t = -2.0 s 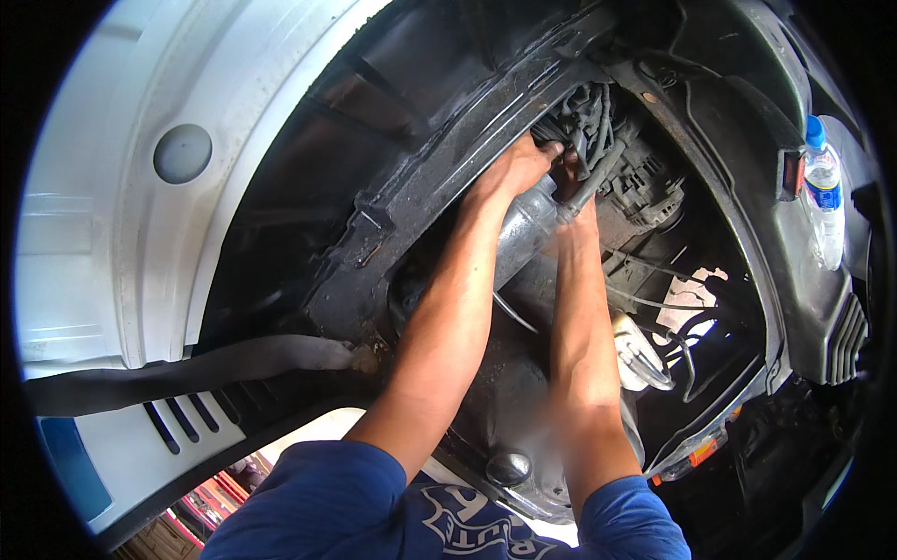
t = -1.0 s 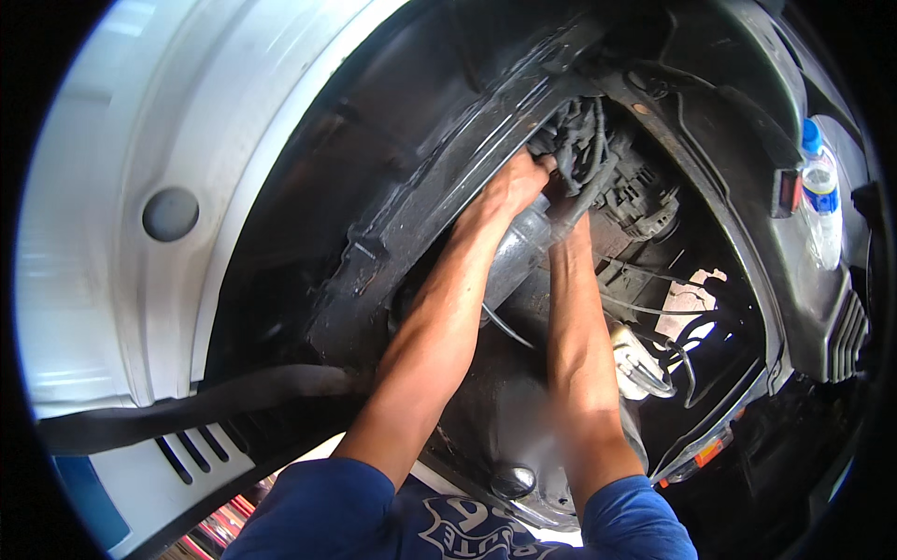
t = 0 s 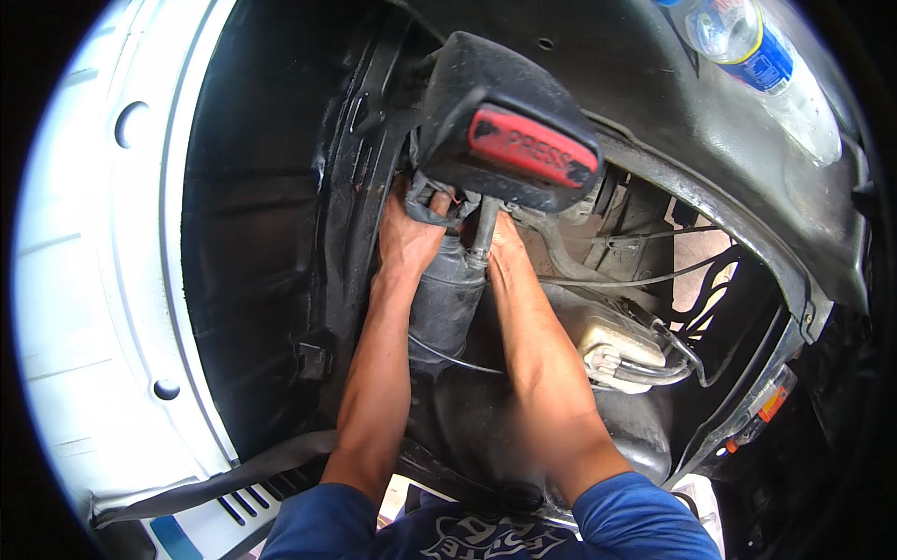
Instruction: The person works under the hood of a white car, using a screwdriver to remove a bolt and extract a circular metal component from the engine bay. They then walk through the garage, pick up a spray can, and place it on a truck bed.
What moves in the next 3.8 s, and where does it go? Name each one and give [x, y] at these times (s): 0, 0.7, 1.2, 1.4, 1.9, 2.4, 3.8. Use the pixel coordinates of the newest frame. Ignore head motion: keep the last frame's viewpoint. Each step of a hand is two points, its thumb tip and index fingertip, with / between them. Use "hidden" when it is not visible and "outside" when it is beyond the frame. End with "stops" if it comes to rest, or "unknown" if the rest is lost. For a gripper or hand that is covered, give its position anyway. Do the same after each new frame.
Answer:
black rubber intake hose: [444, 196] [439, 194] [444, 188] [444, 189] [435, 187] [435, 168] [395, 208]
left hand: [452, 189]/[425, 172] [441, 182]/[412, 164] [442, 182]/[420, 165] [438, 176]/[413, 157] [438, 184]/[414, 163] [441, 175]/[407, 157] [413, 196]/[398, 185]
right hand: [469, 180]/[458, 179] [462, 211]/[462, 210] [463, 211]/[464, 194] [461, 205]/[461, 191] [461, 205]/[460, 208] [463, 201]/[463, 199] [410, 217]/[415, 209]

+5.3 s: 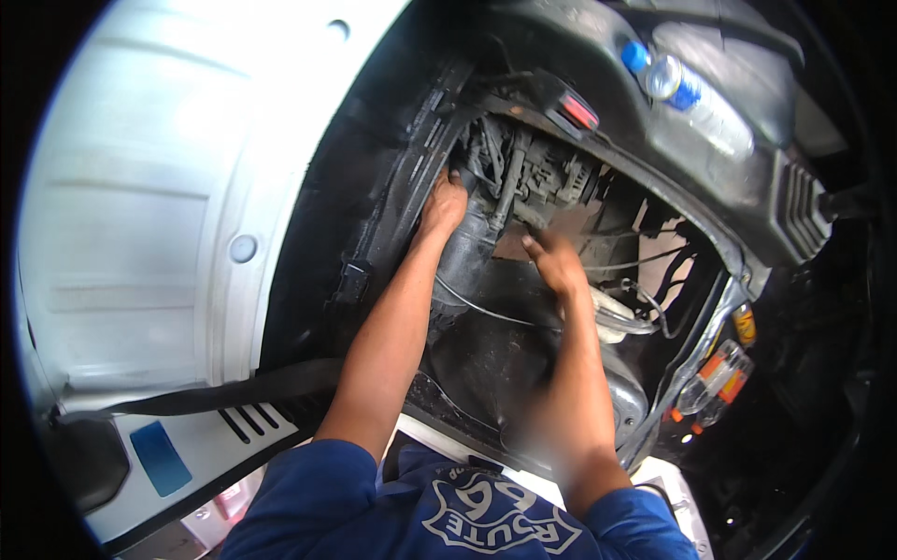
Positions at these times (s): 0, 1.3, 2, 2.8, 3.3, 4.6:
black rubber intake hose: [464, 174] [474, 165] [464, 171] [459, 181] [440, 180] [469, 185]
left hand: [460, 169]/[444, 158] [489, 176]/[451, 152] [480, 180]/[446, 164] [479, 202]/[444, 168] [461, 190]/[445, 175] [482, 203]/[448, 180]
right hand: [526, 241]/[536, 235] [605, 347]/[609, 348] [606, 348]/[608, 349] [607, 352]/[608, 350] [602, 358]/[605, 351] [611, 340]/[613, 333]

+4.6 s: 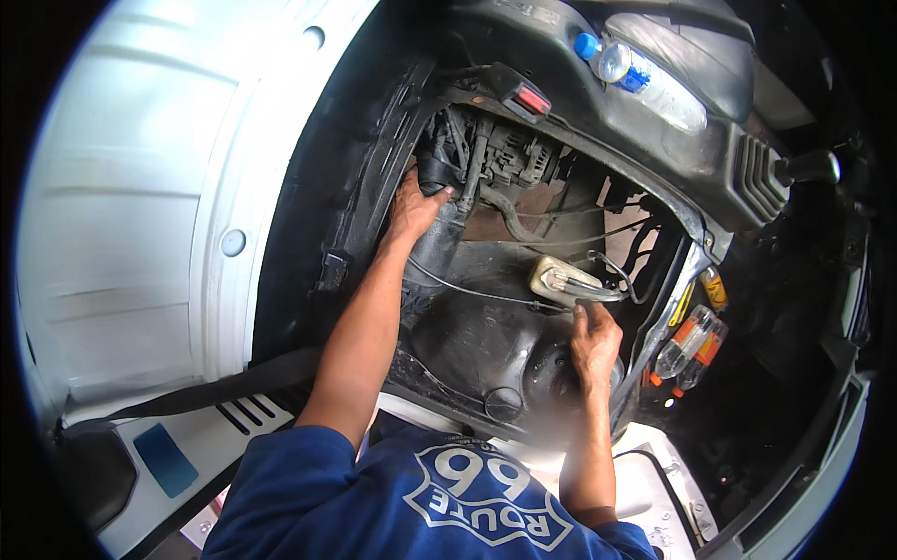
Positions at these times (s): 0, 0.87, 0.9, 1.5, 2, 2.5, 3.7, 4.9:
left hand: [449, 189]/[416, 169] [446, 172]/[415, 145] [444, 171]/[415, 143] [432, 165]/[411, 138] [427, 168]/[406, 169] [451, 186]/[416, 166] [459, 186]/[420, 162] [444, 175]/[411, 149]

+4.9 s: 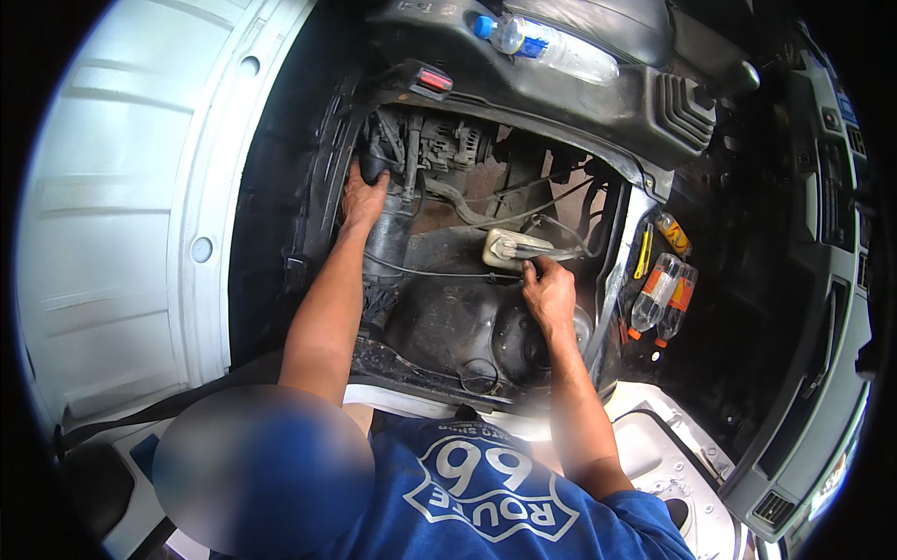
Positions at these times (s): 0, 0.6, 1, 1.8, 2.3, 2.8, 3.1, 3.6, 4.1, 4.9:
metal ring hose clamp: [478, 375] [478, 375] [478, 375] [478, 375] [473, 379] [475, 352] [453, 319] [450, 220] [415, 200] [400, 190]
left hand: [387, 174]/[354, 157] [379, 159]/[353, 155] [375, 167]/[355, 151] [383, 163]/[350, 146] [373, 160]/[345, 149] [427, 314]/[427, 291] [442, 329]/[441, 309] [385, 202]/[374, 191] [371, 164]/[352, 168] [370, 171]/[363, 173]
right hand: [530, 264]/[535, 267] [529, 261]/[537, 262] [532, 263]/[538, 264] [530, 262]/[539, 264] [483, 397]/[472, 376] [491, 365]/[485, 348] [472, 315]/[464, 299] [468, 226]/[465, 222] [430, 193]/[430, 190] [413, 193]/[409, 186]

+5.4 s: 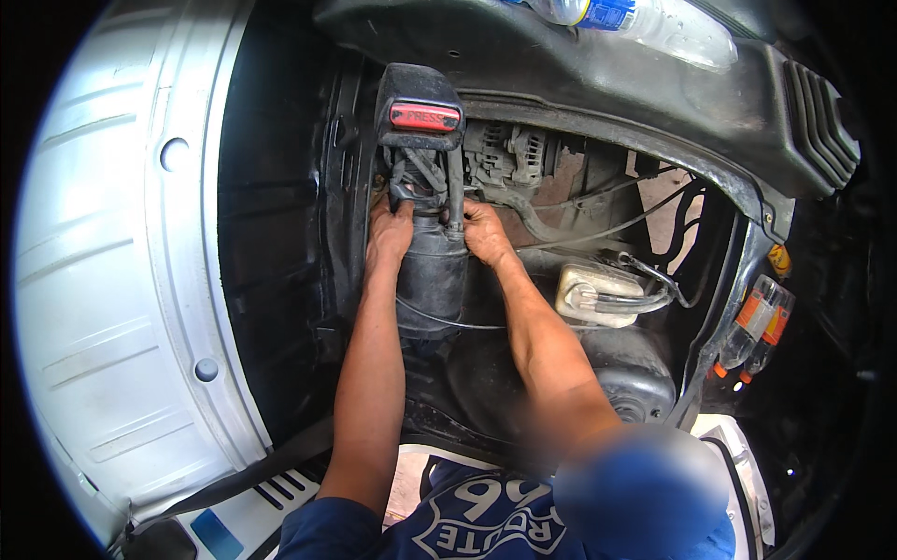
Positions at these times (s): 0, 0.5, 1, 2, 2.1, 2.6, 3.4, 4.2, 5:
metal ring hose clamp: [439, 216] [432, 215] [434, 214] [432, 212] [432, 213] [431, 213] [425, 217] [421, 218] hidden
right hand: [446, 217]/[441, 213] [448, 221]/[442, 218] [471, 211]/[463, 213] [472, 200]/[464, 208] [472, 201]/[466, 208] [462, 208]/[458, 214] [442, 213]/[438, 212] [426, 214]/[422, 217] [440, 207]/[436, 208]

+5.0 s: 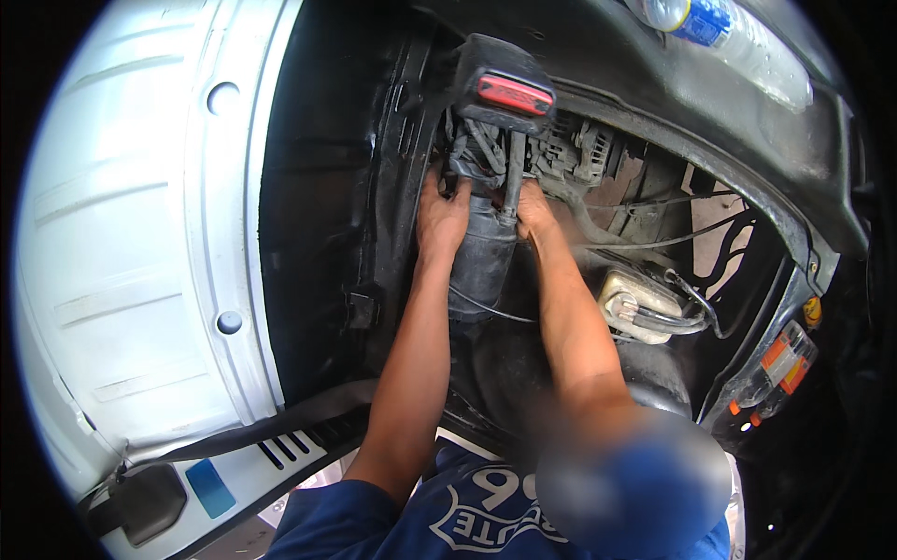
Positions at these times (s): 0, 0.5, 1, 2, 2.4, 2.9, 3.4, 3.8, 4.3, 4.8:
black rubber intake hose: [460, 179] [464, 175] [471, 165] [474, 161] [470, 163] [487, 149] [487, 145] [481, 138] [470, 146] [471, 153]
left hand: [469, 175]/[440, 163] [479, 174]/[445, 167] [480, 162]/[445, 148] [463, 157]/[454, 156] [481, 166]/[447, 151] [490, 150]/[460, 141] [486, 142]/[453, 139] [489, 173]/[457, 138] [483, 162]/[436, 142] [485, 160]/[448, 146]
right hand: [494, 189]/[489, 189] [500, 182]/[505, 189] [511, 175]/[505, 174] [517, 178]/[507, 177] [522, 178]/[514, 180] [558, 219]/[554, 216] [610, 351]/[612, 330] [599, 344]/[614, 329] [760, 357]/[758, 340] [739, 357]/[740, 358]

